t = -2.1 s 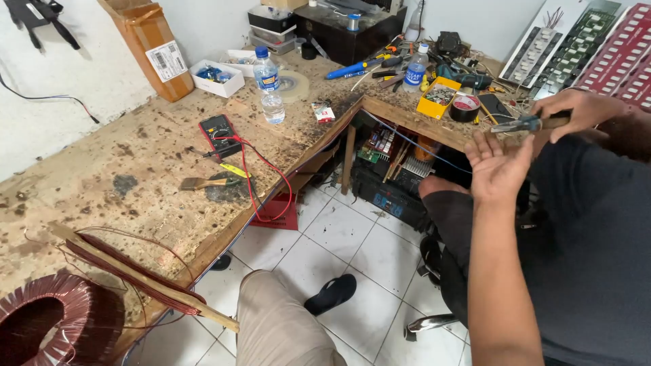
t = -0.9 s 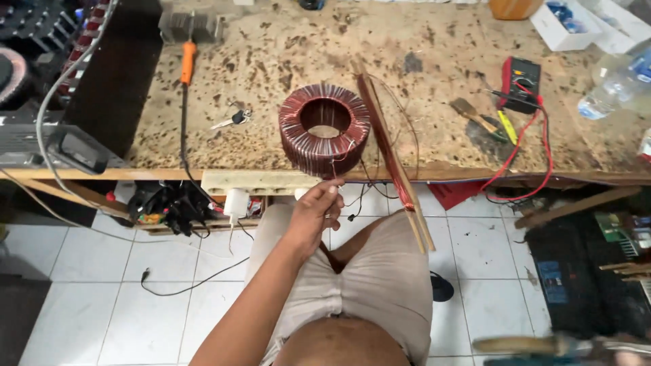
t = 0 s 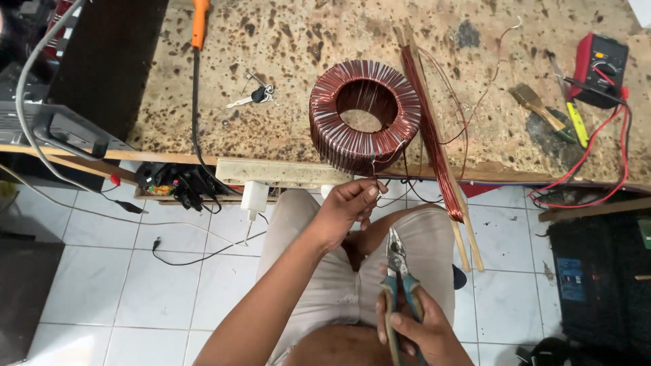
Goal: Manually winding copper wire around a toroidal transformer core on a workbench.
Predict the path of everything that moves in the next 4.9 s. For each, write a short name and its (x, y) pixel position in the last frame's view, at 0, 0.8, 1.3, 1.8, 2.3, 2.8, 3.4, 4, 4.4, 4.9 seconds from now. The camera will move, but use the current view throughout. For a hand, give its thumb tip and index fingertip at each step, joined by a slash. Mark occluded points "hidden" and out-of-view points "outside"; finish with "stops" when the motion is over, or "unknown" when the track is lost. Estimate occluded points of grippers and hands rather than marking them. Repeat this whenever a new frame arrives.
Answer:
pliers with teal handles: (400, 280) (387, 248) (393, 247) (389, 251) (386, 251) (390, 253) (386, 257) (388, 256) (389, 251) (395, 258)
left hand: (376, 190)/(385, 194) (374, 193)/(383, 196) (371, 199)/(380, 200) (371, 198)/(379, 202) (371, 202)/(378, 205) (372, 203)/(381, 206) stops
right hand: (391, 310)/(382, 270) (387, 286)/(372, 245) (390, 283)/(397, 224) (404, 302)/(365, 245) (386, 288)/(394, 231) (403, 304)/(365, 248) (394, 300)/(375, 244) (398, 305)/(359, 250) (389, 289)/(392, 241) (409, 308)/(363, 253)

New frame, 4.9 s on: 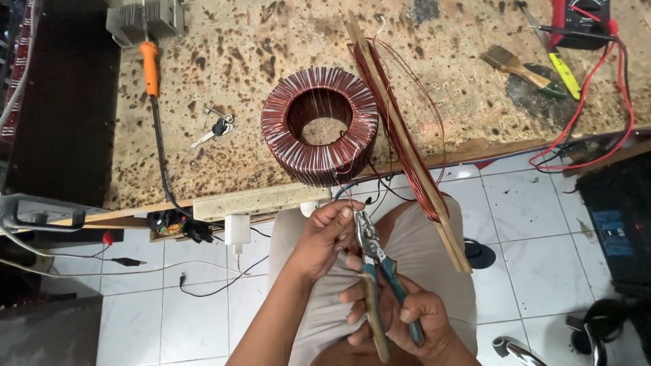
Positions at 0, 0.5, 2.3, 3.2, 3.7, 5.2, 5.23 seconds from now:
pliers with teal handles: (377, 264) (378, 254) (551, 176) (516, 112) stops
wooden shuttle wound with copper wire: (404, 140) (404, 140) (404, 140) (392, 130) (419, 142) (389, 143) (383, 145)
left hand: (350, 212)/(363, 208) (348, 213)/(360, 209) (375, 247)/(374, 246) (375, 249)/(376, 235) (352, 226)/(353, 216) (426, 239)/(427, 248) (419, 234)/(422, 243)
right hand: (401, 314)/(350, 263) (385, 289)/(387, 233) (526, 213)/(562, 158) (396, 254)/(393, 246) (452, 247)/(449, 226) (454, 281)/(443, 252) (456, 287)/(443, 262)

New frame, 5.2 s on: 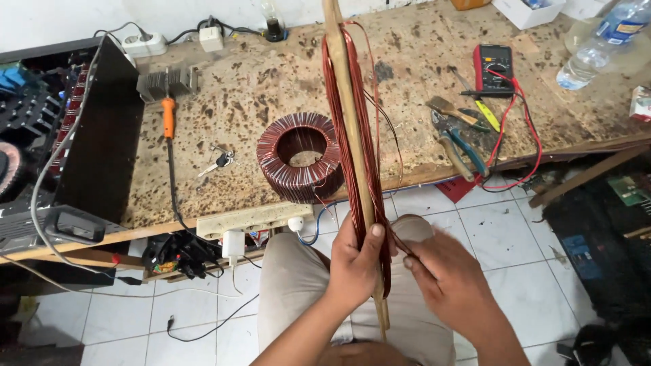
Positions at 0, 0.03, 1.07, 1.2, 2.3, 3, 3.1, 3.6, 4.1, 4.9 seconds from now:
wooden shuttle wound with copper wire: (355, 163) (350, 164) (318, 182) (322, 185) (285, 175) (272, 175) (276, 176) (308, 201) (236, 199) (231, 208)
left hand: (378, 222)/(382, 232) (374, 219)/(379, 229) (336, 179)/(344, 193) (338, 176)/(345, 190) (324, 171)/(340, 186) (308, 178)/(326, 190) (305, 175)/(320, 180) (298, 177)/(314, 182) (284, 197)/(302, 194) (303, 197)/(315, 212)
right hand: (409, 264)/(398, 241) (410, 268)/(399, 249) (425, 330)/(407, 328) (428, 338)/(410, 321) (432, 301)/(415, 287) (455, 304)/(455, 318) (457, 317)/(461, 329) (446, 328)/(442, 323) (432, 297)/(423, 295) (423, 276)/(437, 263)

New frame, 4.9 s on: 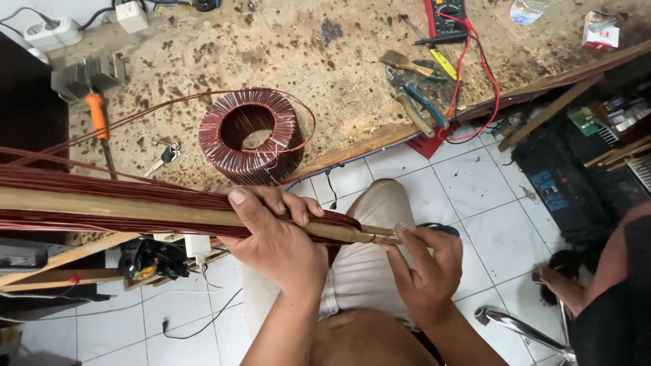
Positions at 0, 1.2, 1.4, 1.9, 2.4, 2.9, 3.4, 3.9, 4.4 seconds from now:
pliers with teal handles: (414, 101) (414, 101) (414, 101) (414, 101) (414, 101) (415, 93) (412, 81) stops
wooden shuttle wound with copper wire: (163, 211) (192, 127) (191, 143) (204, 147) (257, 129) (297, 122) (467, 116) (507, 195) (446, 82)
left hand: (233, 189)/(253, 202) (271, 165)/(225, 163) (272, 170)/(235, 164) (269, 168)/(250, 172) (314, 171)/(307, 171) (369, 198)/(362, 187) (429, 229)/(406, 177) (265, 181)/(224, 123) (277, 176)/(265, 140)
right hand: (390, 242)/(400, 228) (365, 262)/(377, 242) (381, 248)/(384, 254) (386, 256)/(383, 256) (398, 264)/(397, 287) (406, 129)/(406, 106) (454, 144)/(403, 88) (513, 131)/(483, 132) (399, 15)/(416, 12)

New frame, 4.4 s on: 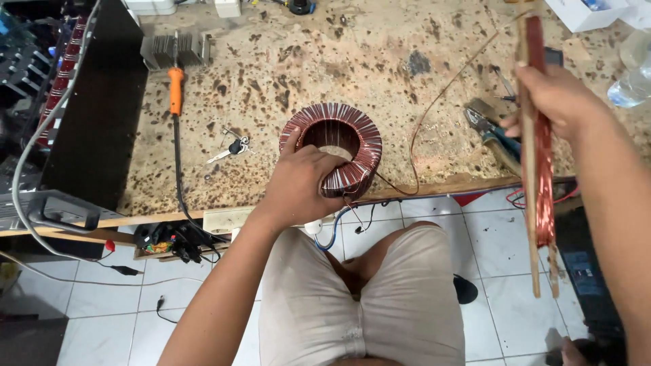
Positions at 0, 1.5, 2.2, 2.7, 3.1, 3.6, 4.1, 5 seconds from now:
wooden shuttle wound with copper wire: (536, 147) (445, 125) stops
copper-wound toroidal transformer core: (331, 149) (333, 133) (312, 132) (314, 132) (317, 121) (308, 129) (306, 130) (288, 133)
left hand: (349, 202)/(346, 163) (349, 115)/(328, 120) (305, 104)/(306, 122) (307, 80)/(311, 104) (327, 139)/(281, 61) (313, 151)/(281, 83) (312, 154)/(276, 82) (289, 155)/(258, 91)
right hand: (515, 73)/(528, 73) (356, 164)/(346, 167) (348, 79)/(338, 72) (340, 49)/(322, 61) (328, 35)/(312, 41) (285, 34)/(274, 43) (264, 44)/(255, 55) (254, 42)/(242, 42)

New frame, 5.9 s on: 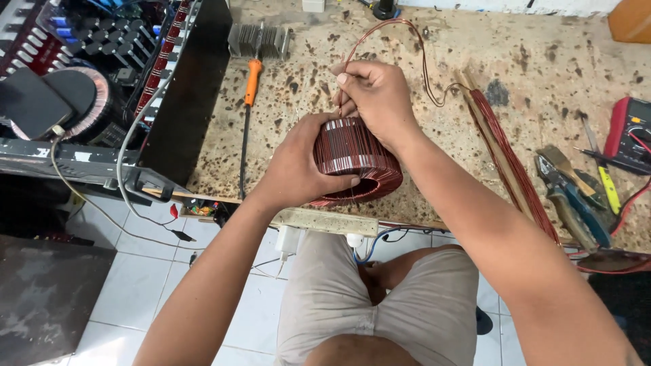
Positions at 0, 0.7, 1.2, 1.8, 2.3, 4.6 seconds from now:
wooden shuttle wound with copper wire: (514, 173) (514, 173) (514, 173) (514, 173) (514, 173) (558, 295)
copper-wound toroidal transformer core: (354, 163) (359, 161) (355, 156) (355, 155) (360, 153) (350, 137)
left hand: (357, 182)/(334, 118) (364, 181)/(341, 115) (357, 178)/(343, 115) (357, 181)/(344, 114) (359, 187)/(336, 111) (361, 117)/(340, 74)
right hand: (344, 81)/(332, 73) (346, 84)/(340, 97) (392, 214)/(358, 213) (372, 249)/(360, 256) (343, 216)/(340, 221) outside/(649, 365)

